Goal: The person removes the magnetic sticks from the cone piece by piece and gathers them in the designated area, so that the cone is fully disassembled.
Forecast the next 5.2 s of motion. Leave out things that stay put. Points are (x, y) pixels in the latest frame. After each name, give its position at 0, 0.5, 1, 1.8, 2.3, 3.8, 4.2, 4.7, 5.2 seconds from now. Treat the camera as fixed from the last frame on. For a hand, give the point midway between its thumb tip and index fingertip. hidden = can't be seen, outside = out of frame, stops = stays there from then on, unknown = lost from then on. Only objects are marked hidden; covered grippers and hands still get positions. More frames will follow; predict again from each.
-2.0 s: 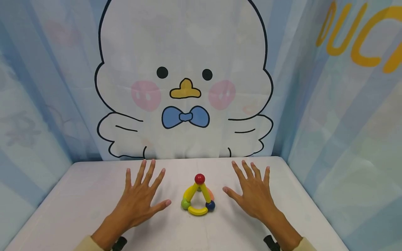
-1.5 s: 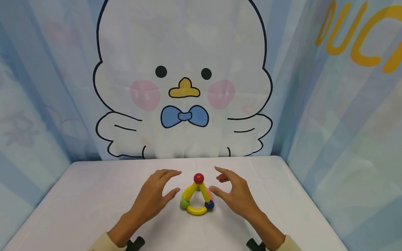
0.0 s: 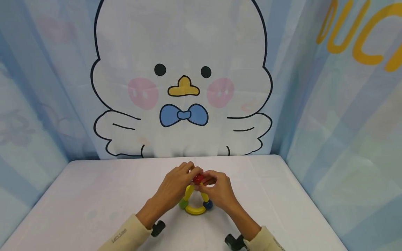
red magnetic ball: (198, 179) (197, 179) (188, 175) (155, 180) (149, 186) hidden (150, 189) stops
left hand: (199, 179) (198, 178) (190, 176) (158, 180) (151, 187) (186, 185) (194, 184) (193, 186) (182, 189)

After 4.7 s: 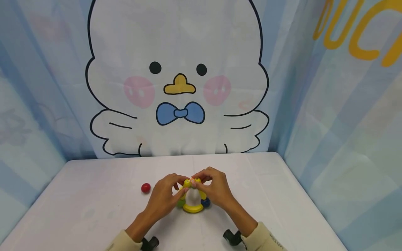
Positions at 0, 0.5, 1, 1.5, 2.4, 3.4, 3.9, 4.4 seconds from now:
straight yellow magnetic stick: (185, 190) (176, 192) (166, 199) (166, 206) stops
straight yellow magnetic stick: (202, 192) (203, 192) (203, 192) (203, 192) (204, 192) (205, 192) (206, 191) (214, 190)
straight pink magnetic stick: (193, 181) (194, 180) (194, 181) (194, 182) (194, 181) (194, 191) (195, 195) (195, 196)
left hand: (190, 184) (178, 187) (165, 198) (161, 209) (190, 180) (194, 195) (196, 203) (196, 203)
right hand: (193, 180) (195, 179) (195, 179) (195, 180) (195, 180) (199, 180) (202, 181) (215, 183)

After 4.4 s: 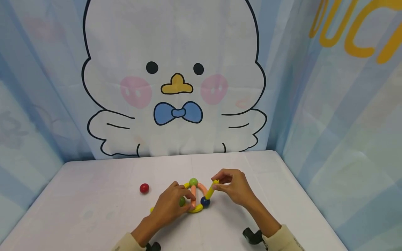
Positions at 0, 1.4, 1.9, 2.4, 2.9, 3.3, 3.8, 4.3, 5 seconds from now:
straight yellow magnetic stick: (153, 210) (153, 210) (153, 210) (165, 208) (164, 209) (163, 211) (145, 206) (134, 201) (136, 200)
straight yellow magnetic stick: (212, 190) (221, 199) stops
left hand: (195, 202) (195, 204) (178, 203) (169, 210) (169, 211) (165, 212) (148, 207) (137, 202) (138, 200)
right hand: (213, 182) (227, 199) (207, 195) (186, 197) (179, 203) stops

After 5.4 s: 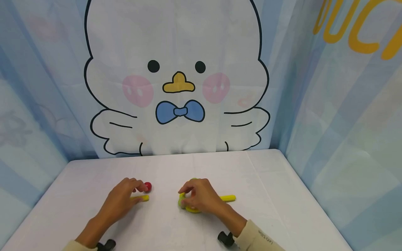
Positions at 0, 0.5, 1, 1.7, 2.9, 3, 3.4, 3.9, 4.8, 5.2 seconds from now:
straight pink magnetic stick: (194, 197) (194, 197) (194, 197) (190, 195) (182, 189) (181, 189) (175, 193) (157, 202) (139, 209) (138, 209)
left hand: (148, 195) (172, 196) (190, 202) (189, 199) (181, 191) (180, 191) (173, 195) (155, 204) (137, 210) (138, 209)
right hand: (182, 197) (190, 182) (194, 178) stops

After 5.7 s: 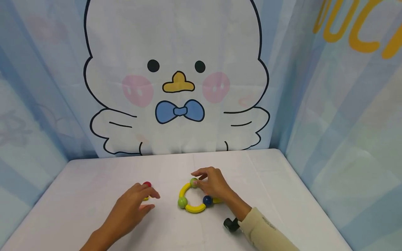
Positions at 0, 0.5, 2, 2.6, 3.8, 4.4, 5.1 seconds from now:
straight yellow magnetic stick: (218, 201) (218, 201) (222, 202) (232, 200) (250, 194) stops
left hand: (159, 203) (183, 203) (210, 201) (211, 201) (210, 201) (191, 200) (189, 202)
right hand: (194, 178) (202, 183) (218, 202) (227, 200) (244, 193) (229, 191) (202, 204)

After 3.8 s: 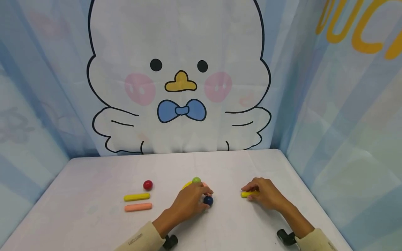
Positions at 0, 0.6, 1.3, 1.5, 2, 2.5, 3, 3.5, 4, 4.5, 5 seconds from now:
curved yellow magnetic stick: (197, 209) (197, 209) (197, 209) (197, 209) (198, 208) (201, 210) (204, 210) (206, 211) (214, 212) (220, 212) (222, 211)
green magnetic ball: (184, 201) (184, 201) (186, 200) (186, 201) (187, 202) (188, 201) (188, 202) (185, 201) (178, 193) (175, 188) (177, 185)
dark blue magnetic ball: (208, 201) (208, 201) (208, 201) (208, 201) (209, 199) (211, 197) (212, 195) (212, 195) (215, 193) stops
left hand: (211, 200) (192, 199) (190, 201) (191, 202) (192, 202) (192, 202) (192, 202) (190, 201) (183, 195) (180, 190) (186, 187)
right hand: (245, 193) (230, 190) (203, 203) (200, 204) (197, 208) (200, 210) (204, 195) (206, 197) (211, 196) (211, 195) (211, 190)

